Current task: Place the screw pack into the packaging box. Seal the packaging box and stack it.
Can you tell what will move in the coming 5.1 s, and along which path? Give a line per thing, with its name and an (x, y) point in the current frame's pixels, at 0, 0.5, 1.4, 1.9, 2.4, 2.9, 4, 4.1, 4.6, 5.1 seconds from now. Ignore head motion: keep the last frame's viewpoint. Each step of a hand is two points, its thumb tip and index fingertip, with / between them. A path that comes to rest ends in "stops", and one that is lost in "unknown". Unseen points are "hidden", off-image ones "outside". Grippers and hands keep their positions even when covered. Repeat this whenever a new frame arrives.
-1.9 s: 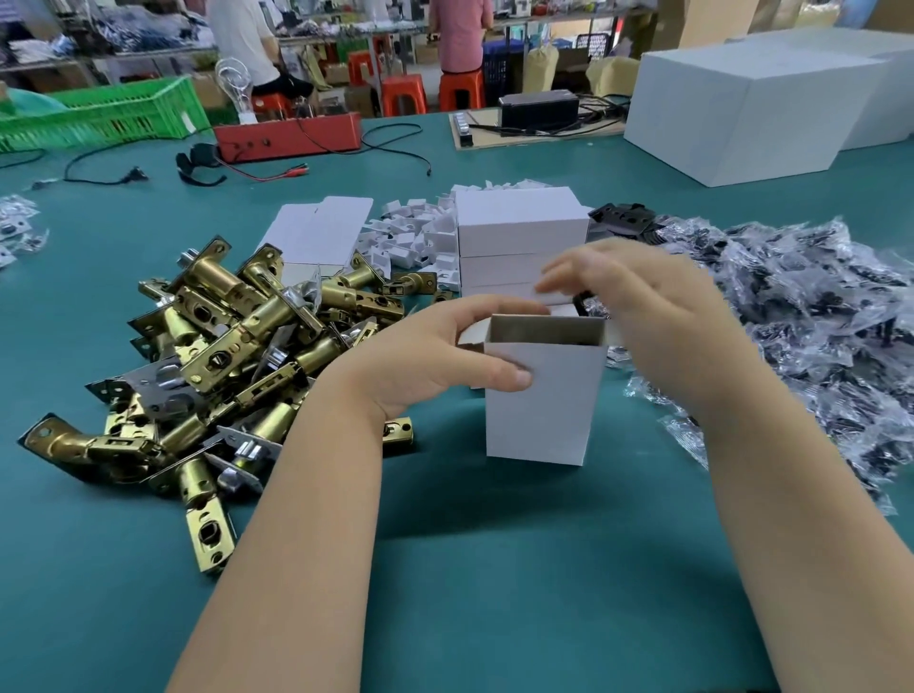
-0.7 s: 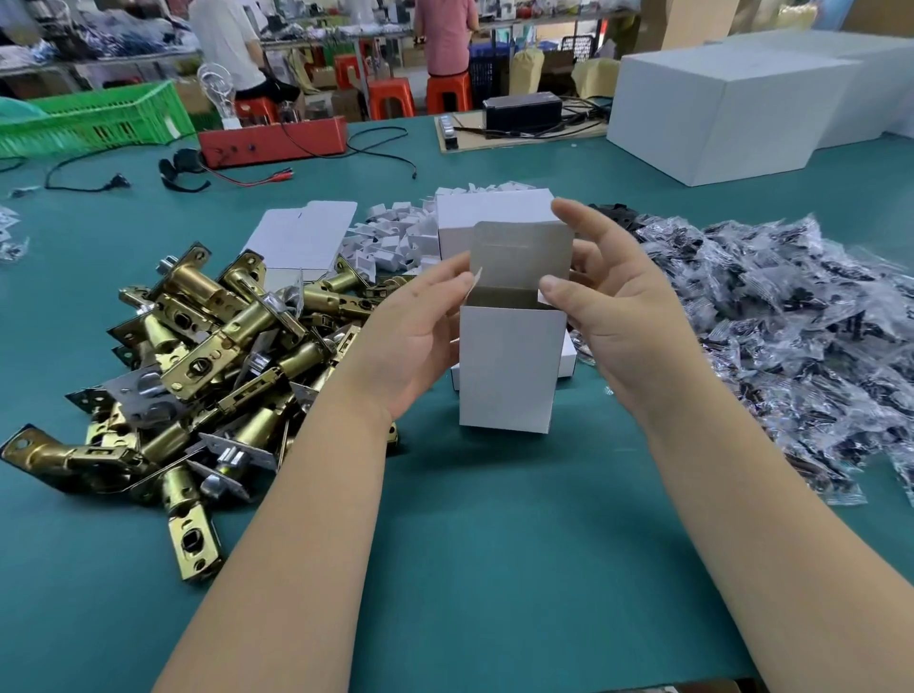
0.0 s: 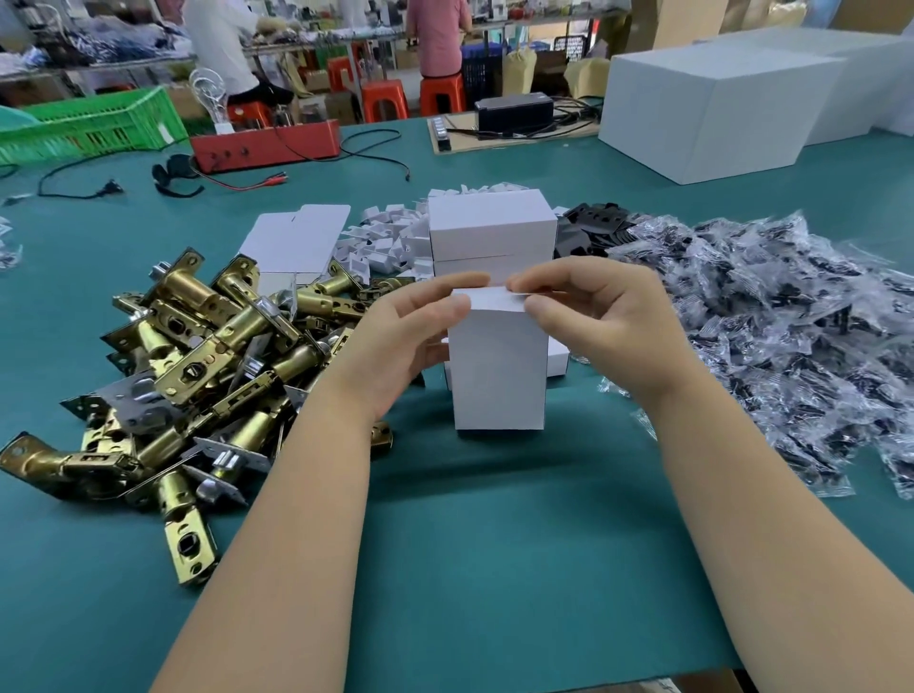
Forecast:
small white cardboard box: (498, 361) (500, 366) (493, 371) (491, 365) (469, 367) (484, 330) (483, 323) (487, 322) (489, 324) (482, 305)
small white cardboard box: (557, 359) (557, 359) (557, 359) (557, 359) (557, 359) (557, 359) (557, 359) (557, 359) (499, 373) (493, 352)
left hand: (467, 306)/(495, 281) (467, 290)/(484, 267) (463, 310)/(478, 294) (478, 329)/(479, 294) (425, 319)/(457, 304) (436, 328)/(434, 308) (461, 341)/(464, 327) (471, 342)/(464, 326) (466, 358)/(439, 318) (460, 333)/(437, 304)
right hand: (526, 305)/(515, 292) (520, 281)/(506, 259) (508, 313)/(507, 288) (509, 338)/(504, 288) (492, 324)/(478, 289) (529, 349)/(535, 279) (508, 348)/(518, 290) (512, 352)/(519, 290) (532, 374)/(537, 275) (514, 341)/(535, 259)

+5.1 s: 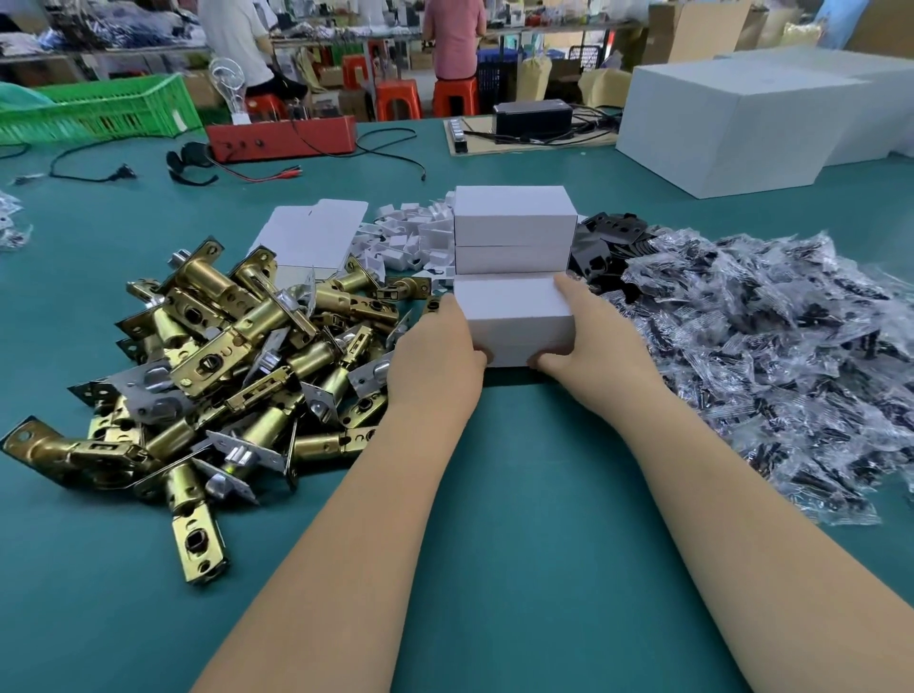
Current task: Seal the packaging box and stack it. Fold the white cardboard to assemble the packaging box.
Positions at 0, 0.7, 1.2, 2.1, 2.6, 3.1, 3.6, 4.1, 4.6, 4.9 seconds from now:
small white cardboard box: (514, 312) (513, 308) (528, 285) stops
white folding cardboard box: (310, 234) (310, 234) (309, 229) (415, 147) (543, 287) (547, 295) (561, 347) (552, 347) (528, 336) (534, 311)
left hand: (477, 338)/(455, 307) (469, 332)/(452, 322) (387, 251)/(361, 250) (368, 214)/(373, 130) (492, 342)/(488, 274) (572, 402)/(494, 268) (533, 423)/(511, 274) (510, 416)/(499, 275) (537, 398)/(498, 268) (590, 358)/(497, 269)
right hand: (530, 348)/(556, 267) (527, 325)/(556, 272) (540, 324)/(560, 272) (593, 298)/(586, 256) (592, 290)/(554, 298) (572, 327)/(546, 289) (609, 305)/(613, 306) (599, 318)/(600, 304) (583, 312)/(593, 298) (635, 255)/(593, 257)

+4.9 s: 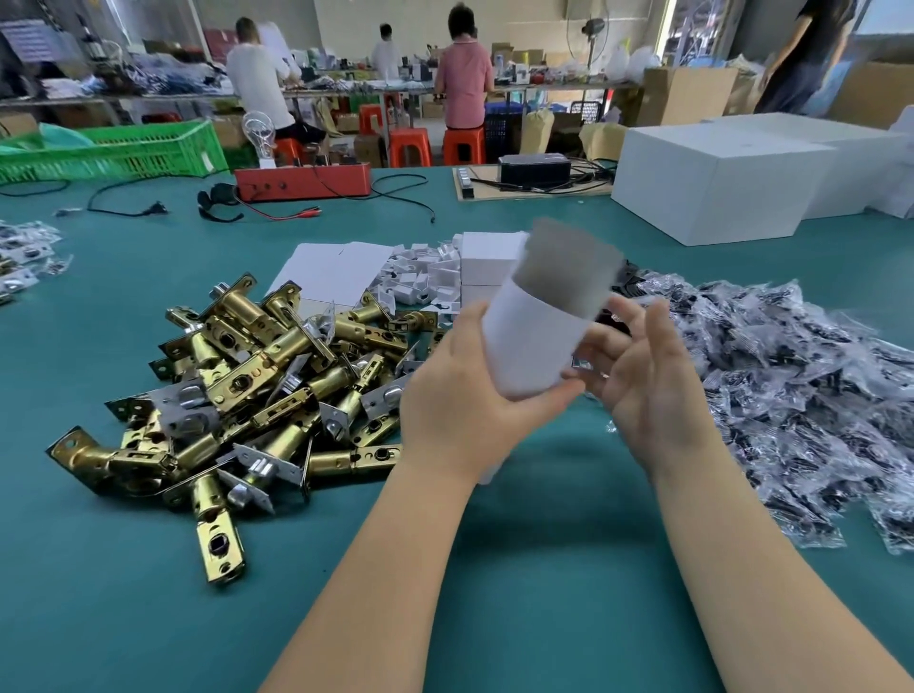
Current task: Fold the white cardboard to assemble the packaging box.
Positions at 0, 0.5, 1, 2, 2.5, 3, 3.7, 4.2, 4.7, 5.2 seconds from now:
small white cardboard box: (515, 324) (515, 324) (515, 324) (515, 324) (515, 324) (515, 324) (515, 324) (534, 326) (527, 339) (512, 339)
white folding cardboard box: (528, 343) (499, 354) (507, 383) (550, 382) (525, 348) (531, 381) (549, 429) (547, 451) (563, 459) (545, 446)
left hand: (578, 386)/(498, 306) (501, 303)/(488, 339) (479, 321)/(473, 381) (521, 347)/(521, 392) (470, 315)/(481, 297) (498, 347)/(510, 297) (481, 322)/(514, 352) (490, 370)/(500, 327) (517, 384)/(537, 370) (497, 375)/(498, 372)
right hand: (617, 297)/(582, 297) (528, 360)/(516, 352) (548, 352)/(541, 363) (567, 333)/(566, 366) (551, 342)/(560, 321) (540, 368)/(549, 293) (542, 358)/(532, 353) (520, 370)/(524, 358) (580, 343)/(576, 350) (565, 370)/(553, 338)

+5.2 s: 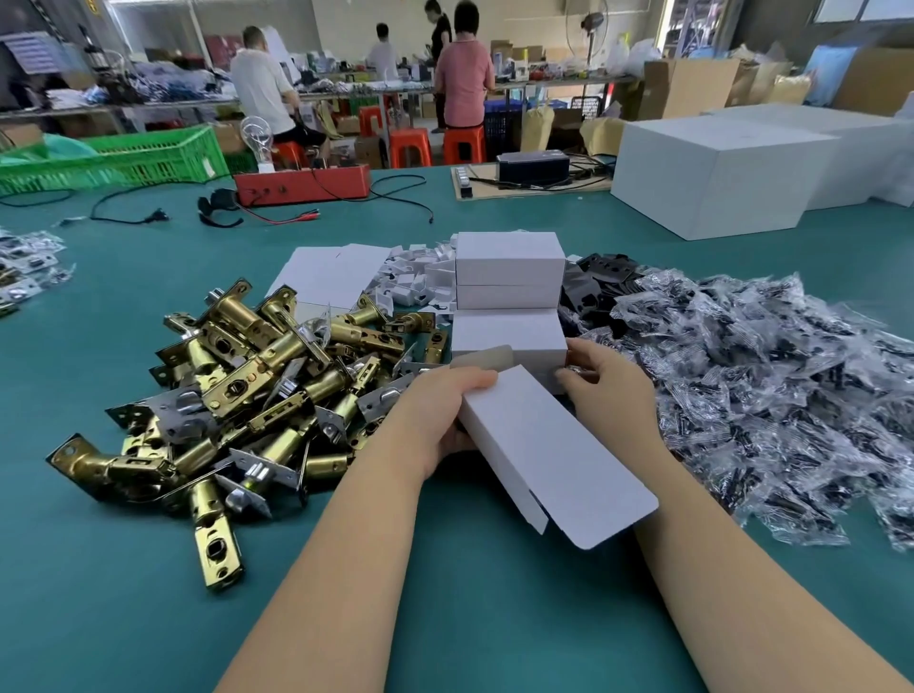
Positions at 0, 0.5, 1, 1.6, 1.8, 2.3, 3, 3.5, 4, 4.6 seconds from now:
white folding cardboard box: (543, 446) (478, 317) (538, 342) (524, 337) (514, 338) (517, 338) (493, 330) (508, 364) (503, 377) (503, 379)
left hand: (494, 376)/(495, 372) (397, 308)/(409, 280) (451, 310)/(458, 297) (426, 306)/(453, 295) (422, 304)/(452, 295) (423, 309)/(453, 292) (435, 333)/(458, 326) (451, 312)/(513, 340) (472, 310)/(506, 311) (446, 340)/(494, 315)
right hand: (563, 369)/(550, 337) (498, 383)/(524, 316) (578, 340)/(579, 315) (563, 341)/(555, 333) (550, 341)/(541, 335) (553, 345)/(544, 336) (563, 352)/(579, 280) (526, 374)/(530, 347) (550, 338)/(544, 302) (565, 338)/(552, 318)

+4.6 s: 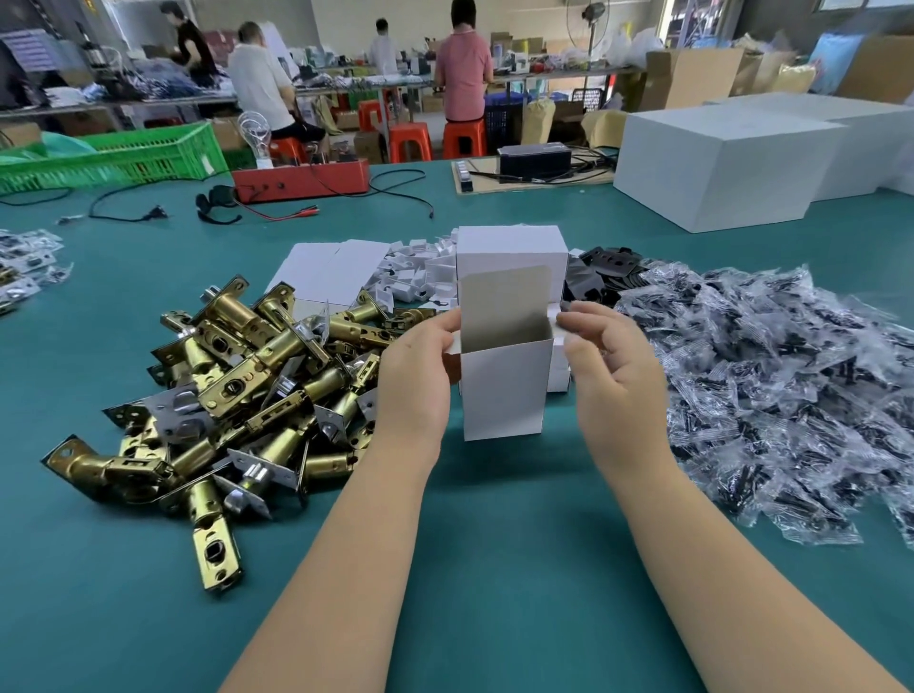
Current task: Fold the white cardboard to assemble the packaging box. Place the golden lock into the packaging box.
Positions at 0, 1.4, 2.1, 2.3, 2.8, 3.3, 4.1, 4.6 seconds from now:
white folding cardboard box: (506, 376) (520, 388) (519, 391) (519, 391) (523, 399) (519, 400) (519, 398) (525, 381)
golden lock latch: (251, 372) (251, 372) (251, 372) (251, 372) (251, 372) (251, 372) (251, 372) (381, 323)
left hand: (447, 337)/(496, 311) (485, 336)/(510, 309) (471, 322)/(492, 363) (474, 325)/(490, 362) (422, 376)/(402, 369) (408, 383)/(402, 371) (372, 355)/(371, 280) (343, 302)/(310, 294)
right hand: (569, 334)/(555, 314) (553, 336)/(534, 315) (520, 344)/(528, 335) (521, 351)/(528, 337) (547, 349)/(562, 326) (543, 351)/(555, 326) (546, 352)/(556, 325) (560, 333)/(576, 303)

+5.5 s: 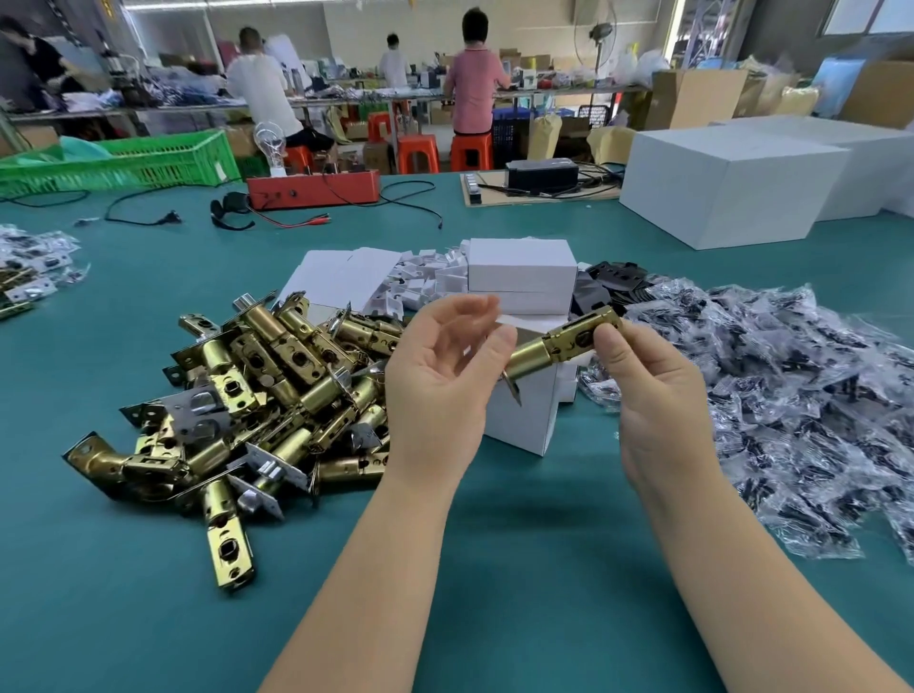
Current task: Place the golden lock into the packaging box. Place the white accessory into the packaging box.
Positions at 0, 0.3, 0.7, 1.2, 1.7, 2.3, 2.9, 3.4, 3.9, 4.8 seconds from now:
white folding cardboard box: (520, 397) (516, 377) (549, 389) (555, 395) (561, 402) (552, 404) (540, 404) stops
golden lock latch: (560, 344) (619, 316) (635, 308) (635, 315) (605, 342) (553, 360) hidden hidden hidden hidden
left hand: (507, 331)/(488, 304) (516, 378)/(475, 293) (547, 388)/(536, 351) (535, 411)/(549, 372) (537, 407)/(551, 369) (526, 412)/(546, 379) (540, 388)/(547, 351) (530, 407)/(529, 366) (422, 312)/(448, 309) (412, 301)/(418, 292)
right hand: (594, 327)/(580, 321) (669, 313)/(649, 315) (691, 305)/(669, 296) (692, 298)/(667, 294) (612, 319)/(604, 297) (586, 335)/(586, 313) (506, 397)/(528, 364) (524, 430)/(518, 391) (525, 435)/(521, 384) (522, 434)/(514, 389)

